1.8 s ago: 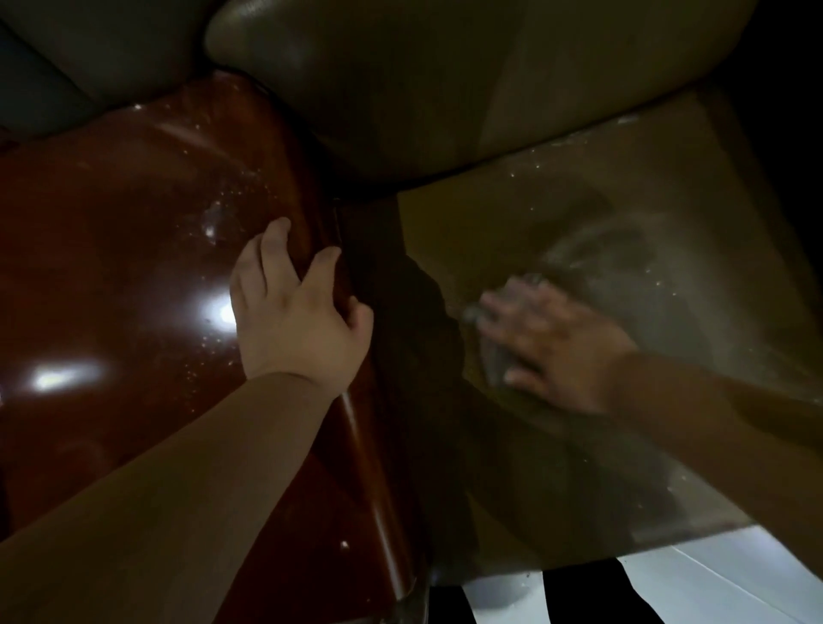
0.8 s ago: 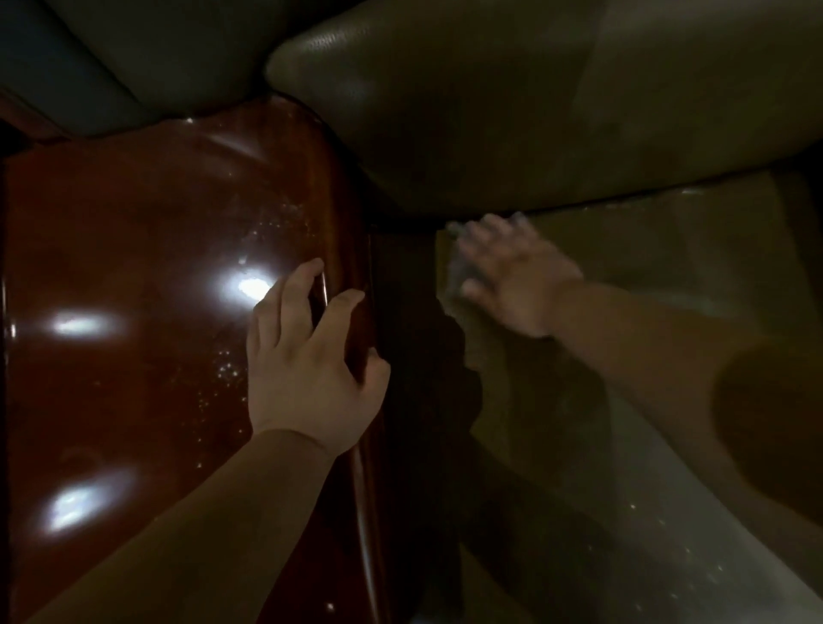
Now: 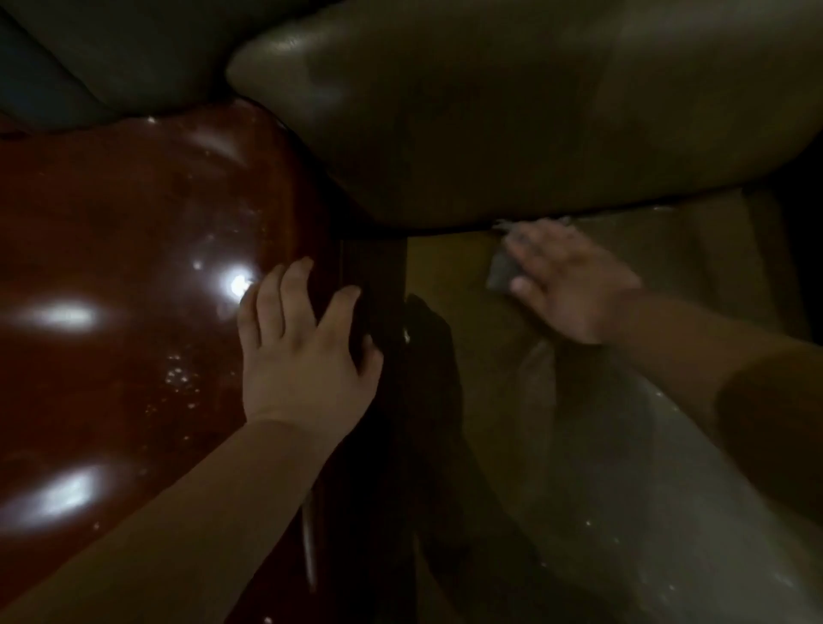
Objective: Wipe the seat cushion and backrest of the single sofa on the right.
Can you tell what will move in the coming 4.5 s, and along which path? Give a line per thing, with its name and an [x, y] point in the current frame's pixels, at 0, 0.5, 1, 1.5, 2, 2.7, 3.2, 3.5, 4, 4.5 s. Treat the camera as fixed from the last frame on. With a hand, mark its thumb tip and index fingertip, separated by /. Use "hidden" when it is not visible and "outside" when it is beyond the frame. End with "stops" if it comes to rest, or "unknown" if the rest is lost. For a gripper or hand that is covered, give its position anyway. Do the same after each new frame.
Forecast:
small gray cleaning cloth: [521, 255] [616, 235] [663, 232] [736, 213] [716, 224] [729, 247] [734, 244] [680, 358] [685, 387] [686, 378]
left hand: [360, 342]/[342, 292] [465, 284]/[437, 251] [471, 287]/[439, 257] [576, 264]/[553, 226] [574, 270]/[550, 229] [570, 272]/[549, 229] [578, 271]/[552, 228] [579, 276]/[553, 231] [577, 309]/[561, 256] [573, 364]/[561, 306]
right hand: [513, 276]/[508, 235] [608, 255]/[605, 216] [652, 245]/[659, 214] [720, 217]/[747, 195] [684, 232]/[721, 204] [695, 273]/[714, 232] [713, 258]/[732, 223] [665, 405]/[658, 336] [688, 426]/[677, 355] [694, 417]/[674, 346]

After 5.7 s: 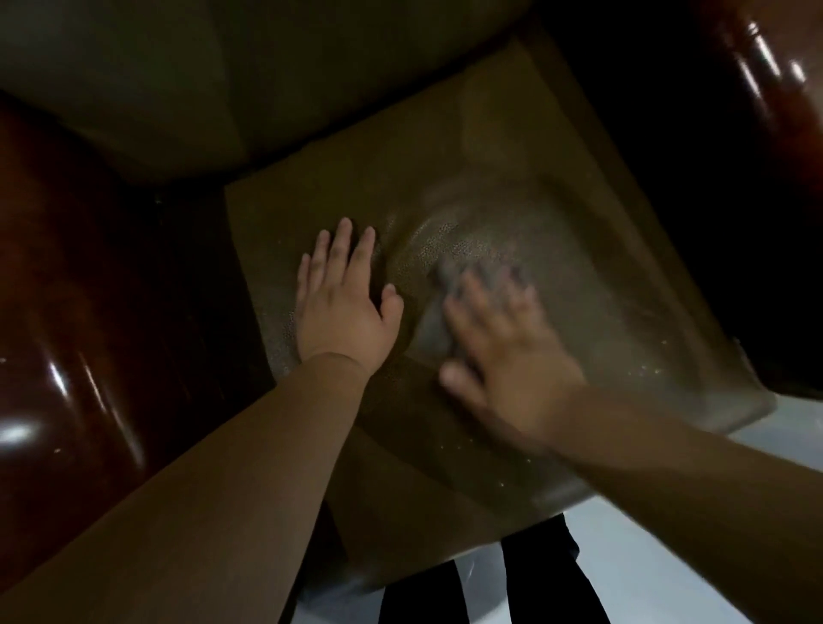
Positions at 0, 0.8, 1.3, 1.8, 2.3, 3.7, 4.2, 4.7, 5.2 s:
small gray cleaning cloth: [469, 306] [644, 302] [585, 349] [563, 389] [555, 423] [412, 477] [426, 467] [561, 430] [710, 380]
left hand: [385, 282]/[362, 227] [507, 276]/[486, 214] [512, 287]/[490, 224] [510, 288]/[495, 225] [506, 327]/[510, 261] [365, 421]/[337, 361] [362, 416]/[332, 360] [494, 405]/[485, 334] [516, 396]/[508, 326]
right hand: [443, 366]/[448, 294] [585, 339]/[620, 278] [544, 394]/[567, 328] [530, 443]/[546, 369] [539, 476]/[549, 398] [420, 546]/[395, 470] [438, 530]/[415, 456] [555, 479]/[552, 410] [664, 408]/[693, 356]

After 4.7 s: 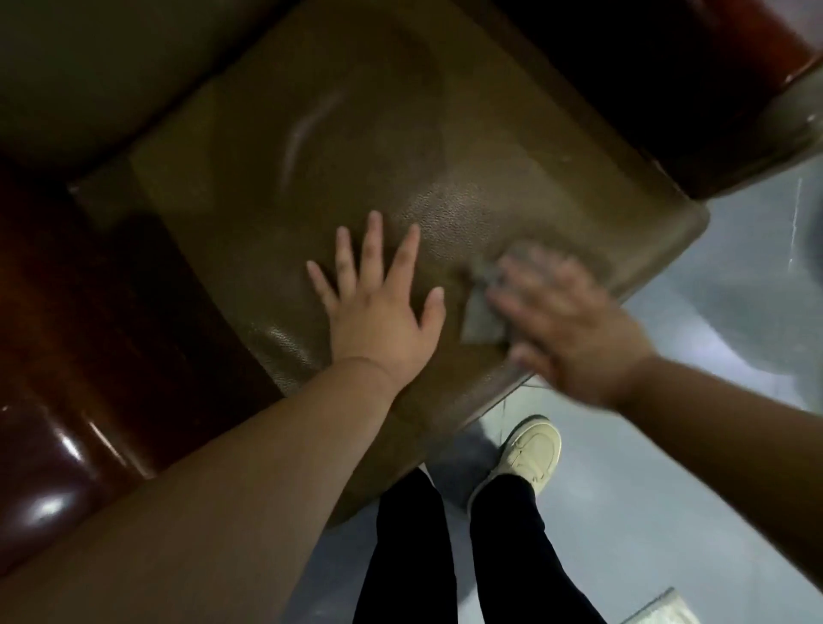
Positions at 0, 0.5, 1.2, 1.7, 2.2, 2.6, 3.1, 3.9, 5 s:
small gray cleaning cloth: [504, 296] [630, 212] [436, 276] [326, 315] [314, 380] [328, 403] [319, 344] outside hidden
left hand: [436, 288]/[412, 224] [458, 278]/[435, 215] [387, 339]/[358, 288] [283, 360]/[225, 350] [320, 416]/[256, 411] [355, 453]/[303, 446] [347, 450]/[302, 439] outside unknown
right hand: [508, 341]/[494, 282] [594, 249]/[613, 198] [431, 344]/[414, 272] [340, 391]/[314, 333] [368, 433]/[316, 405] [380, 442]/[325, 419] [356, 375]/[297, 371] outside unknown

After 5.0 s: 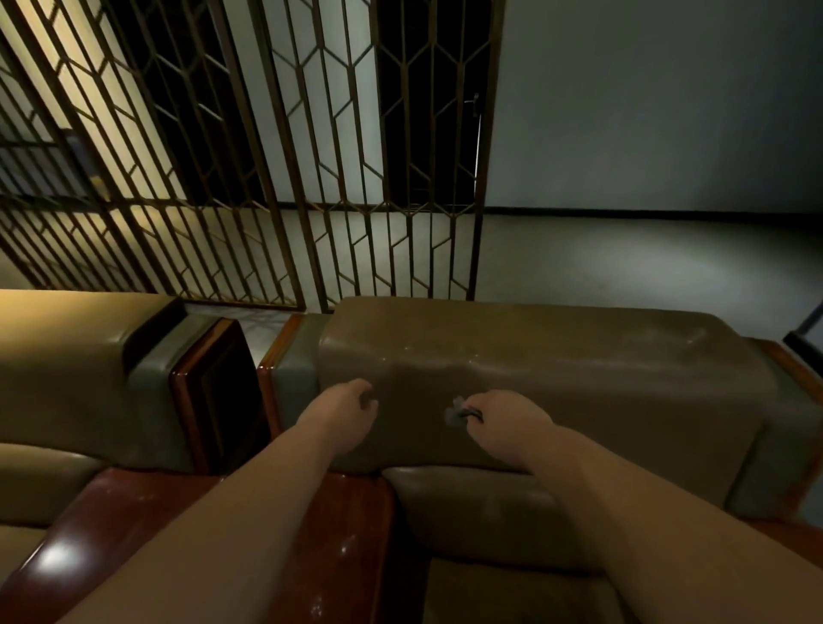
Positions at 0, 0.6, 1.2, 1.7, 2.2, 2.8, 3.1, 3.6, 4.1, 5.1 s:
small gray cleaning cloth: [460, 413] [362, 340] [346, 311] [344, 314] [344, 313] [343, 317] [351, 308] [354, 324] [366, 334] [388, 345]
left hand: [374, 398]/[370, 384] [319, 331]/[316, 326] [317, 333]/[315, 326] [316, 340]/[315, 326] [316, 341]/[315, 326] [315, 340]/[316, 326] [316, 340]/[316, 324] [314, 342]/[315, 328] [315, 335]/[316, 324] [327, 312]/[325, 306]
right hand: [469, 416]/[462, 422] [368, 347]/[366, 338] [325, 323]/[331, 304] [331, 325]/[329, 308] [331, 320]/[327, 301] [328, 325]/[325, 307] [336, 316]/[334, 299] [339, 339]/[334, 315] [352, 354]/[345, 333] [386, 358]/[378, 334]

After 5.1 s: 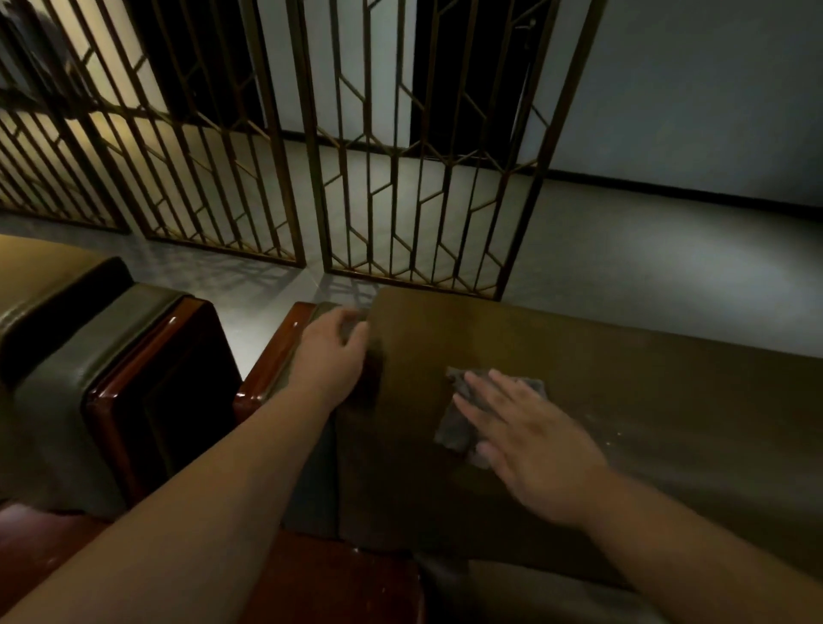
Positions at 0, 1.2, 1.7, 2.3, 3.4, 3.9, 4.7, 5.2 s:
small gray cleaning cloth: [482, 412] [588, 390] [618, 420] [631, 373] [728, 406] outside outside outside
left hand: [366, 325]/[362, 311] [471, 340]/[458, 310] [547, 369]/[532, 330] [567, 345]/[558, 327] [570, 359]/[548, 339] [731, 417]/[708, 374] [787, 400]/[750, 356] [760, 431]/[721, 394]
right hand: [480, 439]/[462, 386] [562, 410]/[567, 374] [605, 435]/[598, 389] [614, 391]/[592, 343] [695, 405]/[688, 376] [795, 454]/[794, 409] outside [789, 385]/[778, 357]

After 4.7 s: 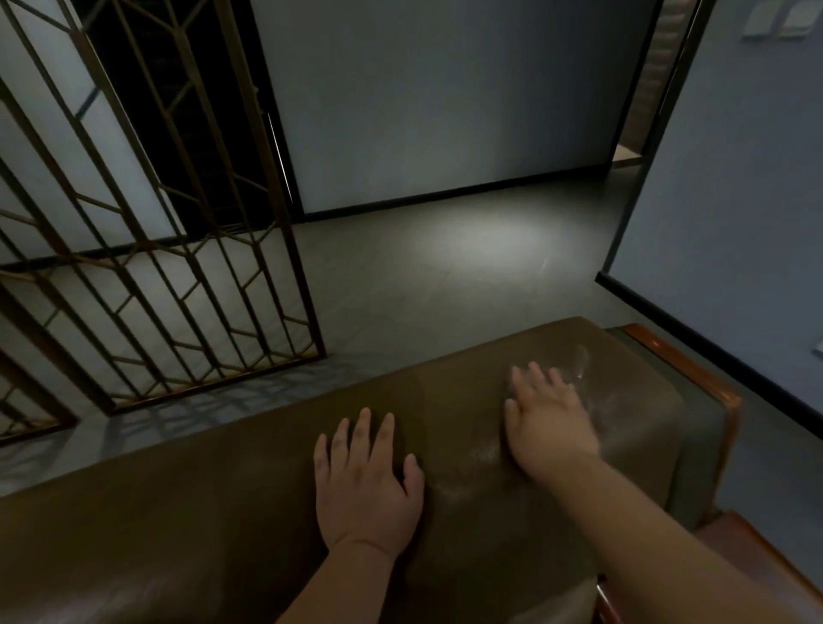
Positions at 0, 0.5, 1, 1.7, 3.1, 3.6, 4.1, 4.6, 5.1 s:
small gray cleaning cloth: [547, 396] [465, 391] [425, 422] [631, 401] [574, 331] [595, 367] [579, 465] [597, 491] [615, 517]
left hand: [415, 429]/[395, 390] [415, 465]/[396, 432] [411, 471]/[389, 443] [516, 417]/[487, 374] [518, 407]/[489, 366] [518, 412]/[496, 370] [551, 432]/[561, 391] [548, 439]/[559, 395] [555, 442]/[559, 393]
right hand: [507, 397]/[513, 363] [435, 398]/[430, 370] [407, 440]/[389, 403] [609, 410]/[613, 370] [542, 335]/[536, 316] [565, 373]/[562, 340] [535, 485]/[587, 444] [557, 497]/[615, 474] [594, 515]/[635, 510]

